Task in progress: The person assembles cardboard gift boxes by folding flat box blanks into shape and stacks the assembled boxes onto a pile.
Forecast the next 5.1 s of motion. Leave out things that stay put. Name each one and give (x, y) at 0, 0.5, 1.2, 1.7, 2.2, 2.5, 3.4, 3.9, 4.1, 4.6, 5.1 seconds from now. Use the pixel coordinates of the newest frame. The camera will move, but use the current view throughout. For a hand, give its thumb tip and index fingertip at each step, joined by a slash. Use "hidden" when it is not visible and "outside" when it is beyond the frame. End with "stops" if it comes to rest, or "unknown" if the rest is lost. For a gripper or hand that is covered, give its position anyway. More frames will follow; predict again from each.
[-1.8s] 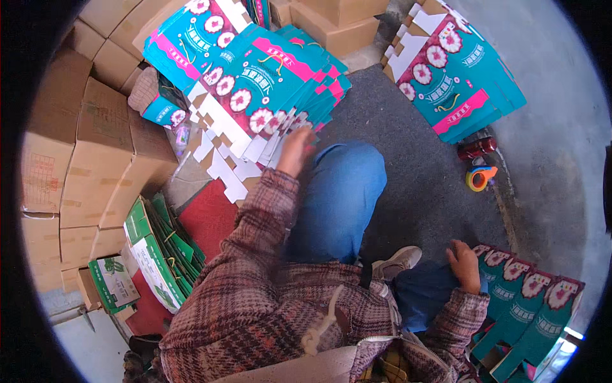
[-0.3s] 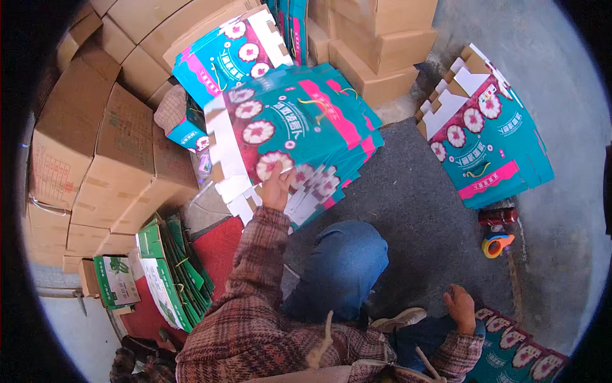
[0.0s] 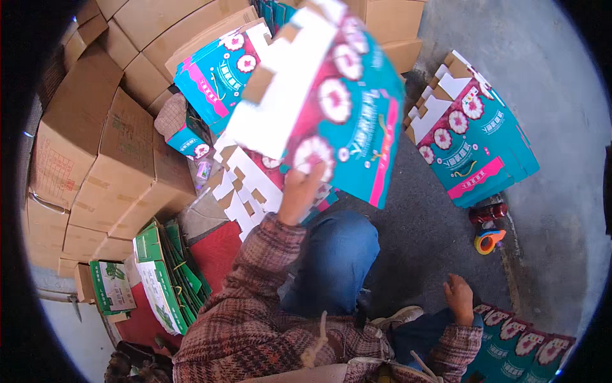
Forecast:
teal and pink gift box: (330, 105) (458, 278) (452, 289) (456, 286) (461, 290) (460, 297) (454, 282) (462, 289) (470, 283) (457, 301) (451, 300)
left hand: (323, 164)/(328, 160) (424, 300)/(440, 290) (422, 339)/(442, 296) (443, 308)/(450, 274) (451, 302)/(458, 279) (446, 309)/(456, 294) (440, 257)/(440, 257) (445, 300)/(454, 281) (450, 284)/(459, 268) (427, 295)/(439, 258) (426, 285)/(435, 274)
right hand: (446, 283)/(452, 274) (516, 279)/(502, 261) (469, 290)/(463, 280) (467, 287)/(463, 279) (471, 279)/(464, 275) (475, 288)/(469, 285) (475, 285)/(469, 282) (470, 285)/(465, 280) (481, 283)/(476, 280) (480, 285)/(481, 282) (478, 294)/(508, 289)

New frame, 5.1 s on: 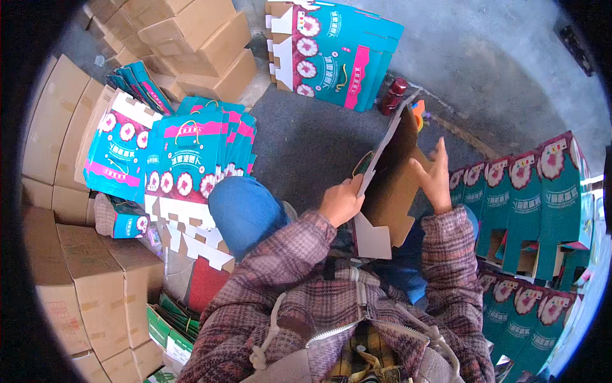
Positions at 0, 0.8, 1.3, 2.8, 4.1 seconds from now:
teal and pink gift box: (387, 182) (401, 173) (396, 168) (389, 168) (350, 153)
left hand: (359, 187)/(360, 172) (354, 207)/(382, 190) (364, 220)/(382, 191) (393, 224)/(395, 200) (340, 189)/(332, 167)
right hand: (414, 159)/(442, 135) (439, 132)/(437, 124) (429, 123)/(431, 110) (417, 136)/(416, 133) (387, 171)/(382, 147)

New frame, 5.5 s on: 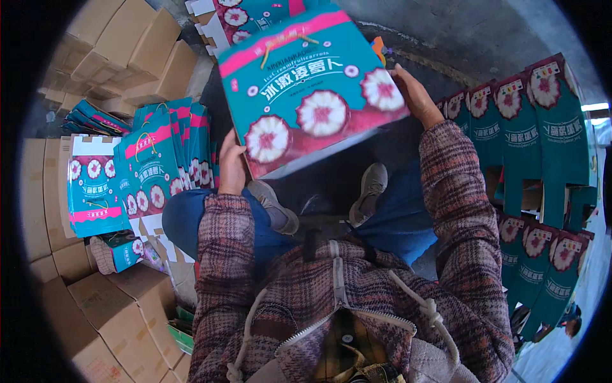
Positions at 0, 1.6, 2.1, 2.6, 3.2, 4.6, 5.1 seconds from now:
teal and pink gift box: (311, 96) (320, 122) (329, 126) (321, 116) (316, 122) (451, 84) (416, 95)
left hand: (239, 136)/(247, 121) (280, 134)/(269, 134) (270, 135)/(273, 135) (267, 126)/(278, 121) (281, 141)/(275, 125) (333, 103)/(324, 86) (350, 79)/(340, 71)
right hand: (394, 63)/(376, 71) (355, 99)/(372, 101) (375, 87)/(384, 88) (372, 106)/(377, 84) (361, 133)/(364, 116) (500, 137)/(535, 123) (462, 119)/(472, 119)

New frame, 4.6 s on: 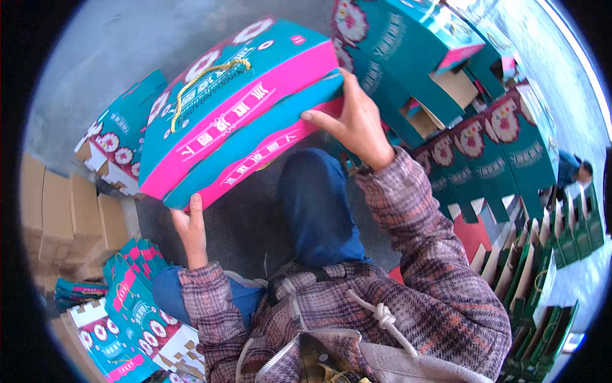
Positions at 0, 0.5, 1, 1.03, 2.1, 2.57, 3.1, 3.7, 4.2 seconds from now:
teal and pink gift box: (244, 115) (253, 134) (239, 162) (238, 163) (228, 188) (214, 193) (166, 217) (156, 219) (198, 202)
stack of assembled teal gift boxes: (411, 62) (411, 62) (411, 62) (411, 62) (411, 62) (411, 62) (411, 62) (411, 62) (372, 112)
stack of assembled teal gift boxes: (488, 158) (488, 158) (488, 158) (488, 158) (490, 169) (476, 171) stops
left hand: (193, 193)/(185, 184) (200, 164)/(196, 160) (199, 188)/(196, 187) (200, 189)/(197, 188) (197, 207)/(190, 211) (181, 209)/(176, 219) (178, 214)/(173, 223) (179, 211)/(172, 218) (176, 218)/(171, 222)
right hand: (306, 114)/(336, 67) (302, 118)/(319, 107) (276, 147)/(290, 138) (276, 149)/(289, 140) (452, 200)/(432, 190) (454, 197)/(439, 189) (459, 197)/(442, 187) (428, 182)/(412, 181) (339, 185)/(329, 188)

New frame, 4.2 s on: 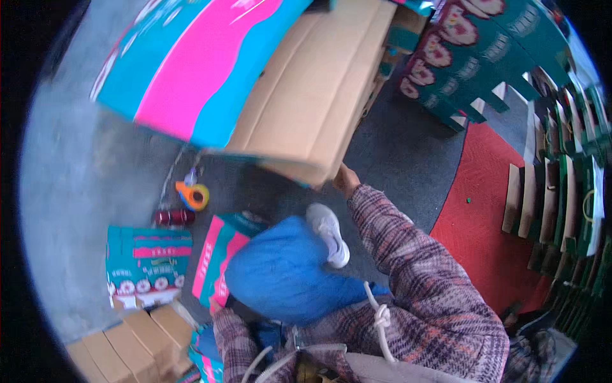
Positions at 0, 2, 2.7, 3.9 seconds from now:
teal and pink gift box: (222, 259) (250, 249) (255, 253) (229, 232)
stack of assembled teal gift boxes: (277, 86) (361, 73) (354, 79) (250, 60)
left hand: (211, 287)/(213, 290) (232, 286)/(236, 287) (237, 294)/(239, 297) (236, 277)/(234, 275)
right hand: (338, 159)/(331, 169) (340, 168)/(331, 168) (307, 128)/(301, 130) (257, 187)/(259, 185)

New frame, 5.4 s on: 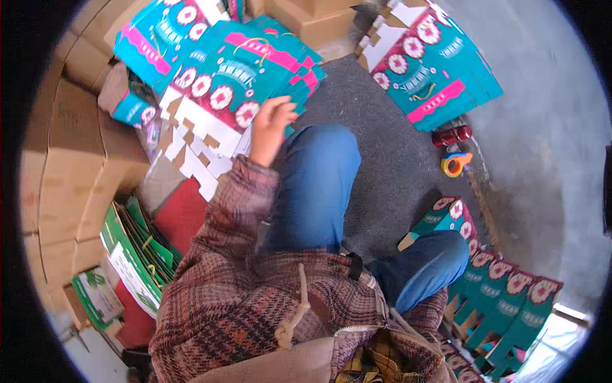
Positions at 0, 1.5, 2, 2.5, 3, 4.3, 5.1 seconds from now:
teal and pink gift box: (229, 81) (254, 35) (408, 124) (418, 165) (433, 161) (419, 157) (406, 149)
left hand: (289, 104)/(290, 96) (228, 68)/(224, 59) (398, 68)/(402, 51) (428, 196)/(422, 143) (391, 167)/(411, 147) (400, 187)/(410, 181) (384, 192)/(390, 180)
right hand: (448, 263)/(446, 259) (482, 200)/(481, 193) (472, 184)/(464, 178) (449, 149)/(437, 150) (481, 164)/(474, 163) (465, 155)/(461, 151) (476, 139)/(457, 148)

